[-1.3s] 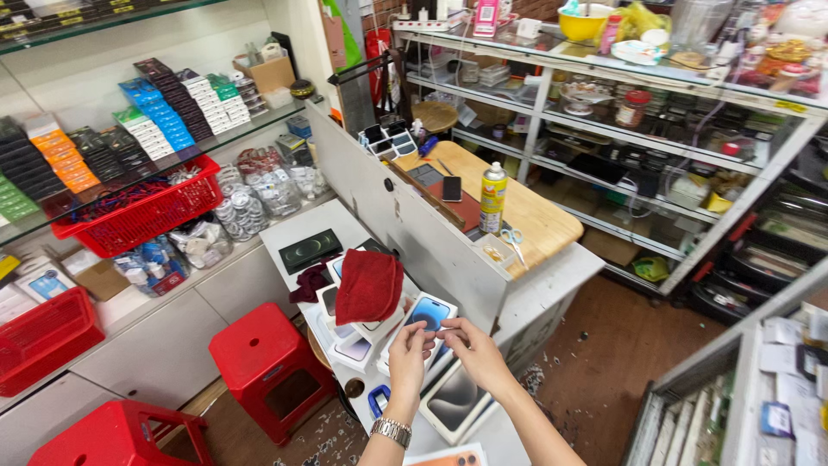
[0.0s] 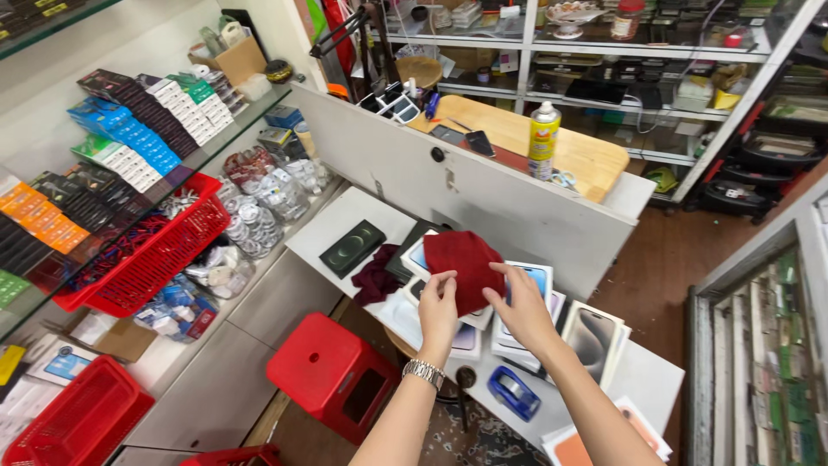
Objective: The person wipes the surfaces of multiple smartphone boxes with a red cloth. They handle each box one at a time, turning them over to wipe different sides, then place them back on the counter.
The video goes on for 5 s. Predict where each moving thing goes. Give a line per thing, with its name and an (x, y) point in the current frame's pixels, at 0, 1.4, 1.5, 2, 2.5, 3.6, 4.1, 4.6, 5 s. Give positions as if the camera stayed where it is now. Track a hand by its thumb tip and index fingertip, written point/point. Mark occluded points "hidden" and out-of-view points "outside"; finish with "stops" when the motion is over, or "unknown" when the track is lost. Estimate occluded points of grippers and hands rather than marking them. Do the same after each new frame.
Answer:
red cloth: (463, 268) (377, 199) (378, 198) (381, 201) (333, 182) (357, 172) (322, 156) (314, 163) (317, 152)
black iPhone box: (352, 247) (355, 225) (354, 231) (356, 231) (346, 186) (328, 198) (315, 196) (316, 192) (310, 190)
left hand: (450, 279)/(454, 275) (356, 243)/(336, 212) (355, 244)/(338, 224) (364, 242)/(341, 224) (338, 186)/(350, 185) (321, 174)/(312, 168) (299, 154)/(332, 162) (299, 146)/(326, 148) (296, 147)/(327, 152)
right hand: (488, 295)/(495, 268) (386, 198)/(389, 204) (387, 198)/(389, 203) (389, 201)/(390, 206) (325, 201)/(332, 188) (365, 168)/(355, 170) (321, 151)/(327, 134) (319, 164)/(324, 144) (325, 149)/(324, 122)

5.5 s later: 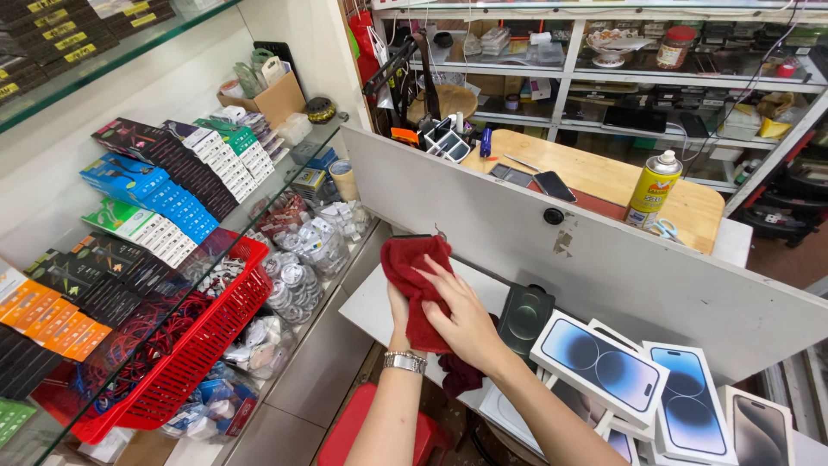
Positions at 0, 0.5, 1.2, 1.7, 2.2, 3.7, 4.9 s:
red cloth: (417, 285) (434, 289) (423, 258) (435, 298) (498, 268) (515, 263) (445, 271)
black iPhone box: (414, 291) (401, 283) (461, 330) (421, 299) (419, 308) (410, 318) (410, 318)
black iPhone box: (524, 320) (524, 320) (524, 320) (524, 320) (524, 320) (450, 306) (432, 307)
left hand: (393, 258)/(425, 246) (364, 273)/(398, 259) (413, 273)/(438, 266) (394, 283)/(418, 280) (421, 300)/(407, 297) (456, 300)/(444, 292) (415, 259)/(444, 254)
right hand: (436, 311)/(428, 280) (462, 329)/(451, 303) (435, 262)/(428, 233) (419, 313)/(435, 274) (500, 256)/(507, 252) (509, 253)/(511, 244) (438, 272)/(442, 251)

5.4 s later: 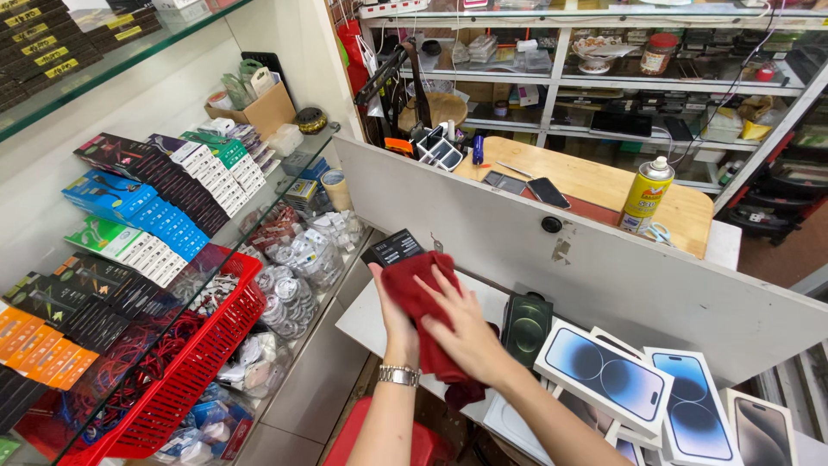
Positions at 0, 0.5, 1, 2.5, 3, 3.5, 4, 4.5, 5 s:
red cloth: (424, 304) (471, 298) (478, 288) (472, 305) (478, 260) (499, 269) (481, 273) (467, 287) (483, 325)
black iPhone box: (404, 272) (434, 286) (429, 306) (483, 293) (467, 316) (461, 300) (473, 332) (460, 341) (433, 297)
left hand: (363, 267)/(399, 252) (399, 277)/(403, 277) (420, 294)/(428, 296) (444, 276)/(472, 277) (464, 291)/(463, 297) (464, 311)/(452, 296) (460, 290)/(478, 293) (445, 286)/(475, 289) (390, 275)/(422, 266)
right hand: (442, 316)/(447, 279) (458, 315)/(467, 283) (474, 281)/(472, 279) (454, 325)/(462, 286) (485, 249)/(494, 237) (503, 256)/(496, 262) (484, 268)/(479, 259) (466, 299)/(470, 261) (488, 328)/(495, 295)

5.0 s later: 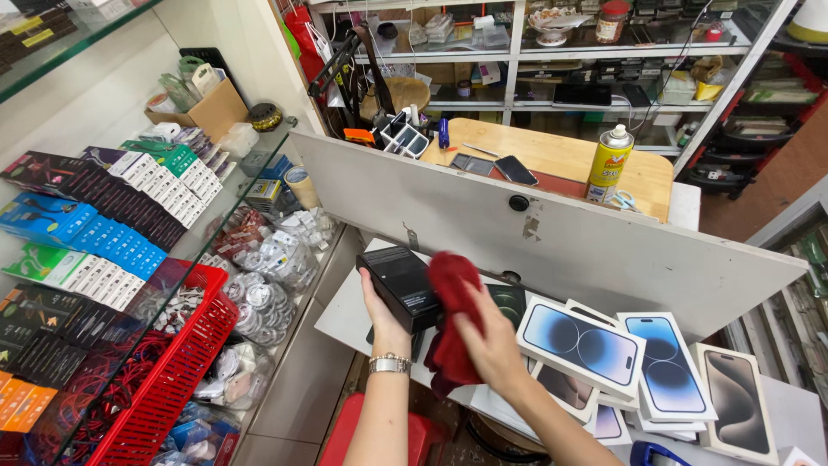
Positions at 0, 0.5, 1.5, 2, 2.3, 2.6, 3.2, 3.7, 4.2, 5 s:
red cloth: (455, 311) (426, 310) (504, 254) (527, 265) (536, 266) (457, 292) (476, 251) (489, 259) (476, 321) (457, 319)
black iPhone box: (404, 287) (399, 291) (397, 312) (385, 318) stops
black iPhone box: (506, 309) (506, 309) (506, 309) (499, 293) (488, 283) (449, 260) (467, 317) (468, 296) (431, 268) (433, 275)
left hand: (358, 270)/(391, 256) (368, 271)/(409, 262) (439, 296)/(404, 260) (520, 328)/(477, 304) (495, 291)/(483, 282) (407, 258)/(443, 261) (466, 288)/(463, 293) (478, 297)/(466, 282) (421, 248)/(421, 247) (391, 257)/(442, 253)
right hand: (460, 314)/(465, 279) (434, 317)/(421, 283) (507, 233)/(502, 230) (532, 249)/(526, 244) (540, 250)/(531, 250) (432, 305)/(429, 265) (479, 239)/(482, 216) (486, 250)/(477, 238) (480, 292)/(478, 274) (454, 328)/(442, 287)

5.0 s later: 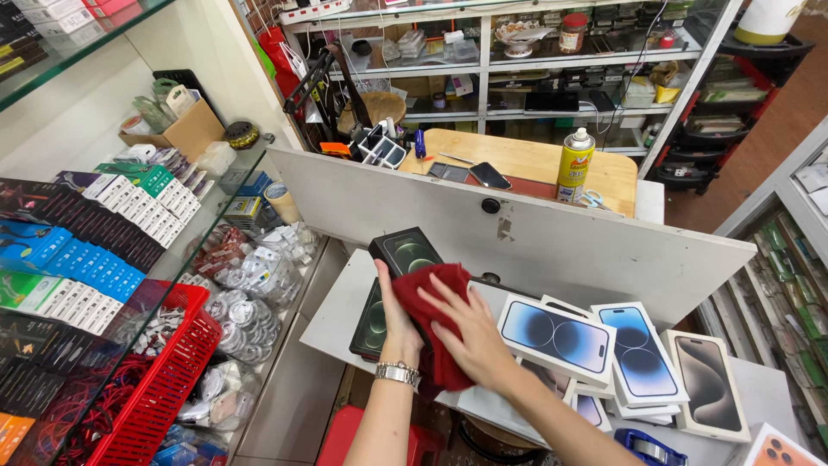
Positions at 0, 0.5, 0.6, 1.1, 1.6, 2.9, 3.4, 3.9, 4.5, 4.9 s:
red cloth: (437, 317) (461, 322) (479, 312) (483, 275) (472, 292) (449, 280) (521, 260) (647, 291) (524, 248) (512, 300)
black iPhone box: (410, 274) (397, 286) (403, 290) (409, 294) (407, 288) (373, 297) (375, 312) stops
white iPhone box with blue screen picture: (556, 338) (556, 338) (556, 338) (556, 338) (556, 338) (556, 338) (556, 338) (558, 307) (503, 300) (470, 286)
left hand: (371, 261)/(423, 255) (350, 271)/(383, 260) (351, 290)/(384, 267) (358, 302)/(398, 272) (352, 281)/(387, 265) (404, 285)/(353, 262) (480, 272)/(456, 240) (561, 340)/(541, 277) (495, 280)/(490, 275) (460, 269)/(445, 265)
right hand: (435, 326)/(421, 287) (465, 327)/(454, 291) (470, 305)/(465, 272) (488, 259)/(485, 242) (466, 266)/(449, 270) (459, 263)/(451, 264) (543, 241)/(524, 243) (683, 283)/(668, 273) (524, 239)/(523, 227) (489, 282)/(487, 272)

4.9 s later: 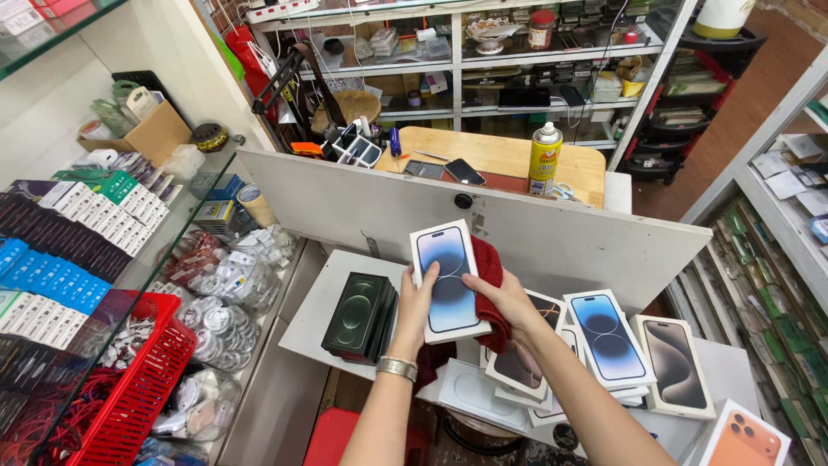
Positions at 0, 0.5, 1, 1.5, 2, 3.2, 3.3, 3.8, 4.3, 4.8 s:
red cloth: (488, 291) (450, 285) (452, 265) (469, 258) (434, 305) (423, 278) (433, 279) (521, 258) (588, 314) (556, 276)
white iPhone box with blue screen picture: (448, 280) (433, 312) (434, 289) (430, 310) (402, 298) (352, 295) (359, 297) (350, 301) stops
white iPhone box with dark bronze screen picture: (524, 347) (524, 347) (524, 347) (524, 347) (524, 347) (524, 347) (524, 347) (524, 347) (547, 323) (556, 333)
left hand: (437, 263)/(424, 259) (398, 265)/(430, 256) (446, 294)/(429, 269) (433, 301)/(427, 288) (380, 272)/(396, 271) (341, 264)/(337, 273) (351, 267)/(345, 274) (487, 286)/(485, 287) (546, 297)/(536, 293) (517, 258)/(539, 256)
right hand: (465, 275)/(464, 265) (420, 295)/(416, 256) (452, 238)/(444, 230) (469, 225)/(459, 232) (425, 284)/(434, 252) (422, 269)/(425, 250) (429, 271)/(432, 257) (533, 248)/(533, 241) (600, 297)/(604, 286) (534, 287)/(553, 251)

